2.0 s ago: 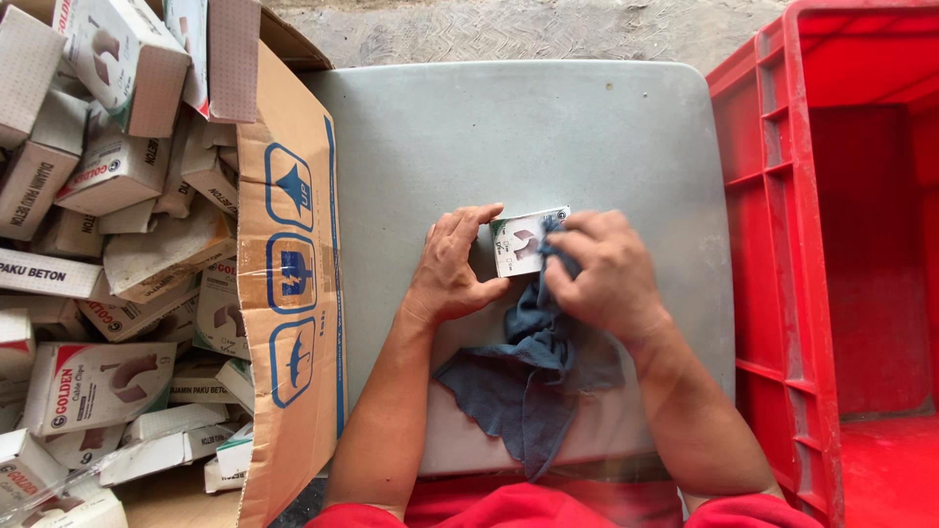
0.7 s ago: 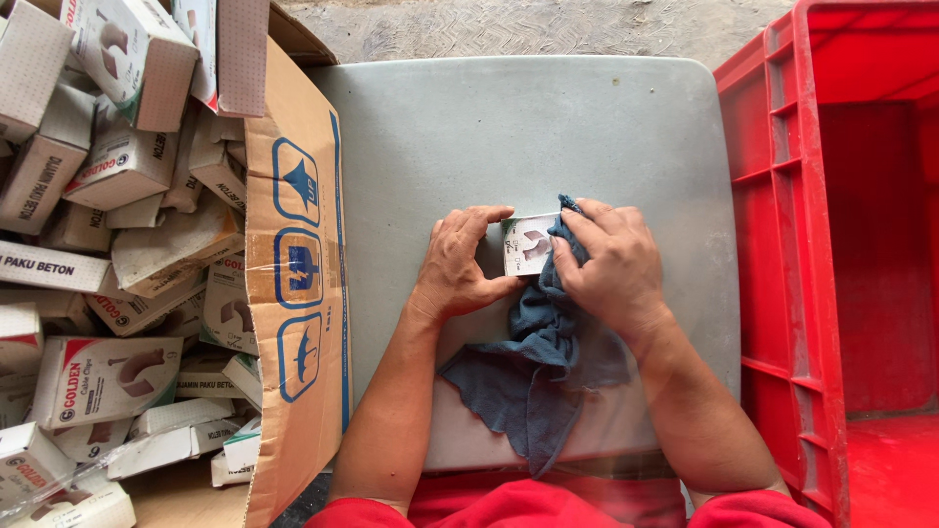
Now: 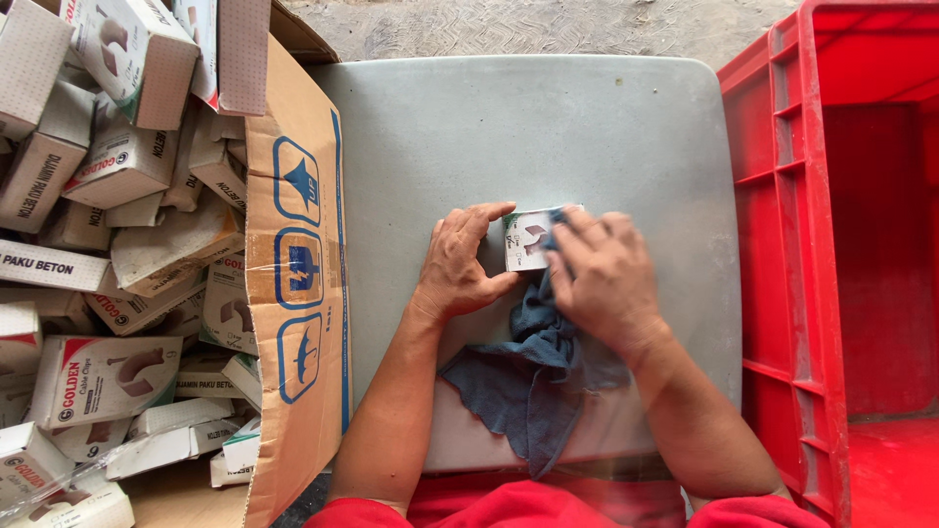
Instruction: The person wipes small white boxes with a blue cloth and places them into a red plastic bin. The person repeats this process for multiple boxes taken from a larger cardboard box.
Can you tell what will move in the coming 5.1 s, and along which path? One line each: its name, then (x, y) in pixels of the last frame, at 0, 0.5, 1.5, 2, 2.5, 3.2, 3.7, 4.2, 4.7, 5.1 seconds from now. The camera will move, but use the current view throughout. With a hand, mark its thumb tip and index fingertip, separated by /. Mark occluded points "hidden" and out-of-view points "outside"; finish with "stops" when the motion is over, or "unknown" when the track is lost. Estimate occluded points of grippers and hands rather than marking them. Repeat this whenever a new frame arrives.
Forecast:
left hand: (525, 279)/(514, 205) (525, 283)/(516, 205) (540, 293)/(528, 227) (528, 285)/(533, 244) (539, 288)/(536, 260) (537, 283)/(536, 248) (526, 266)/(513, 228) (520, 292)/(512, 211) (525, 270)/(511, 228) (536, 270)/(532, 234)
right hand: (549, 253)/(555, 227) (561, 240)/(571, 218) (546, 273)/(555, 244) (529, 294)/(526, 274) (529, 296)/(520, 278) (577, 240)/(579, 220) (607, 224)/(610, 206) (538, 258)/(532, 248) (539, 274)/(527, 262) (545, 270)/(536, 255)

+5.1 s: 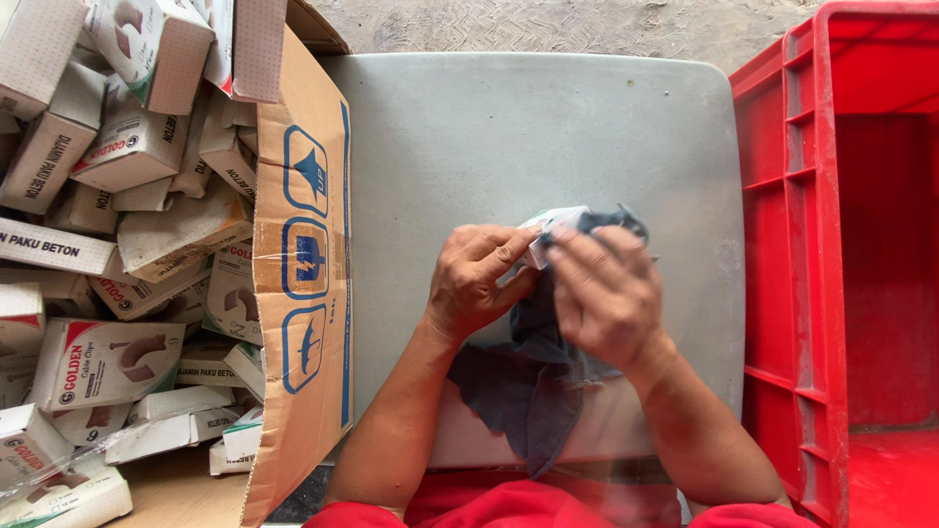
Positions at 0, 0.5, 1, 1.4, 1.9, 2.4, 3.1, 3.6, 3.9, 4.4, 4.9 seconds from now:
small white Golden cable clips box: (547, 236) (551, 234) (534, 240) (532, 249) (537, 246) (539, 243) (543, 230) (550, 226) (545, 228) (544, 241) (544, 247)
left hand: (543, 268)/(541, 232) (538, 258)/(531, 215) (539, 276)/(509, 198) (529, 305)/(528, 220) (525, 301)/(528, 214) (526, 297)/(525, 208) (527, 289)/(530, 223) (526, 289)/(529, 212) (529, 289)/(530, 212) (529, 290)/(531, 217) (532, 296)/(525, 212)
right hand: (554, 268)/(545, 253) (588, 235)/(590, 217) (556, 267)/(549, 256) (566, 244)/(562, 223) (574, 248)/(574, 227) (571, 254)/(564, 228) (520, 275)/(511, 256) (510, 283)/(500, 258) (527, 266)/(544, 224) (541, 249)/(548, 230) (557, 242)/(557, 224)

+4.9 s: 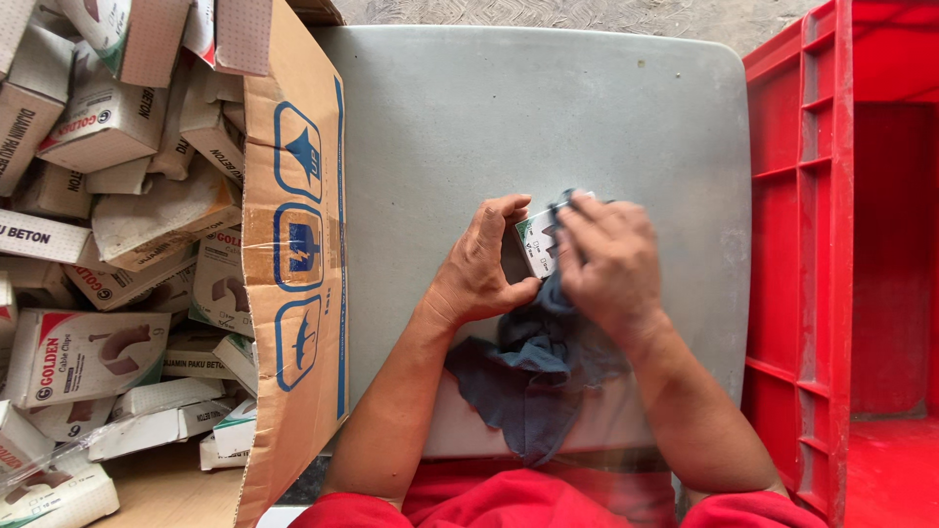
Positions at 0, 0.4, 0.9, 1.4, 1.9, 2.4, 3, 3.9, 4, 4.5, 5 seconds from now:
small white Golden cable clips box: (547, 236) (563, 225) (546, 229) (544, 225) (528, 218) (530, 234) (528, 235) (531, 237) (531, 240) (520, 229) (538, 218)
left hand: (534, 287)/(528, 200) (533, 282)/(528, 195) (517, 279)/(520, 205) (521, 274)/(521, 205) (496, 267)/(493, 193) (515, 280)/(511, 196) (507, 263)/(528, 214) (521, 274)/(522, 222) (524, 278)/(523, 226) (514, 265)/(513, 211) (530, 260)/(495, 187)
right hand: (561, 231)/(561, 212) (534, 259)/(524, 231) (539, 261)/(531, 236) (553, 252)/(550, 228) (572, 268)/(586, 210) (564, 275)/(582, 198) (575, 230)/(580, 207) (555, 278)/(558, 272) (556, 292)/(560, 284) (579, 263)/(583, 251) (537, 274)/(565, 196)

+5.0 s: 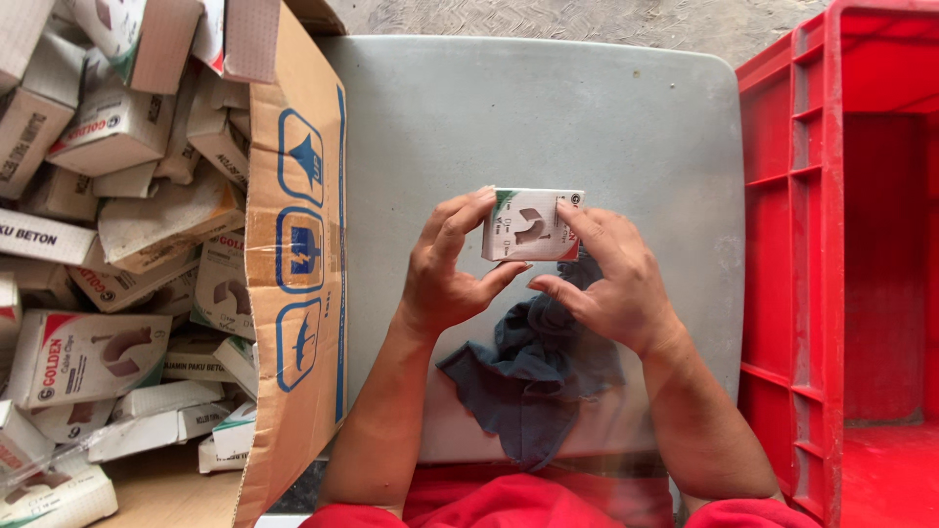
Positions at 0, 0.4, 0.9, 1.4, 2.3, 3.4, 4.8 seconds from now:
small white Golden cable clips box: (534, 224) (546, 223) (643, 264) (867, 350) outside (830, 364) (785, 358)
left hand: (527, 265)/(492, 194) (533, 263)/(501, 193) (620, 310)/(597, 238) (844, 389)/(908, 370) (918, 407)/outside (849, 368)/(842, 344) (744, 329)/(730, 316)
right hand: (533, 279)/(561, 203) (561, 263)/(578, 221) (648, 315)/(690, 264) (872, 401)/outside (933, 459)/outside (850, 426)/(823, 380) (879, 422)/(841, 366)

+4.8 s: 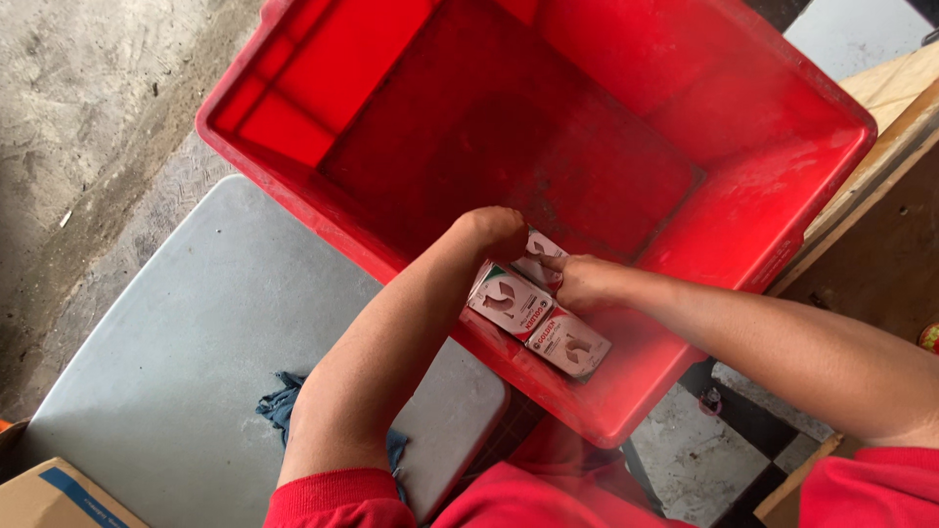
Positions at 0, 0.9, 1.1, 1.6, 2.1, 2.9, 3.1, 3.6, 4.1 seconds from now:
small white Golden cable clips box: (538, 258) (538, 256) (540, 254) (543, 253) (537, 259) (496, 287) (496, 287) hidden hidden
left hand: (514, 250)/(502, 247) (515, 252)/(509, 247) (522, 253)/(515, 247) (530, 247)/(519, 243) (522, 244)/(516, 246) (399, 374)/(408, 341) (340, 455)/(336, 425) outside outside
right hand: (566, 298)/(536, 262) (570, 299)/(541, 263) (581, 300)/(550, 257) (572, 295)/(547, 262) (575, 280)/(551, 247) (517, 358)/(469, 323) (453, 404)/(403, 373) outside outside

